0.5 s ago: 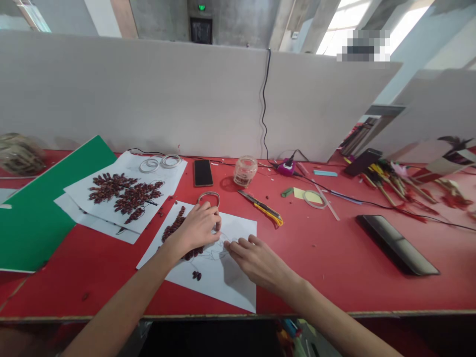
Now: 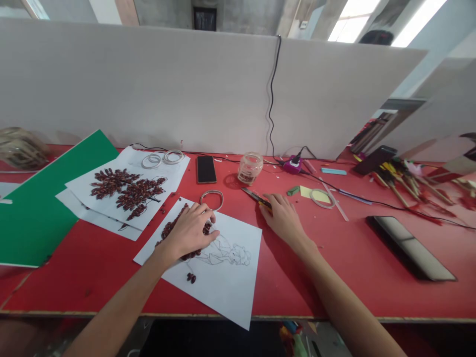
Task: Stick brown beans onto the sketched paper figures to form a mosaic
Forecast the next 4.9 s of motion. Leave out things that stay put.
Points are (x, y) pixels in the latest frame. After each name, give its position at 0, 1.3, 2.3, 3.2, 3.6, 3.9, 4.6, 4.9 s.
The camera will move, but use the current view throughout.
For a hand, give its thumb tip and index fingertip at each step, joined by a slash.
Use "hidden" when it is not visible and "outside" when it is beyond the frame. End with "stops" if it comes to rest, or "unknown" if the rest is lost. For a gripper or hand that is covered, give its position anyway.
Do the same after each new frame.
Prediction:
yellow utility knife: (263, 202) (245, 229) (247, 228) (249, 239) (250, 245) (251, 247) stops
left hand: (215, 230)/(213, 225) (216, 257)/(217, 219) (209, 245)/(220, 239) (210, 244)/(221, 240) (210, 244)/(220, 239) (210, 243)/(221, 239) (209, 243)/(220, 240) (209, 239)/(218, 235)
right hand: (264, 205)/(263, 198) (253, 229)/(243, 226) (255, 227)/(244, 225) (258, 243)/(248, 236) (259, 247)/(249, 240) (259, 250)/(249, 241) (258, 251)/(248, 243) (264, 257)/(246, 252)

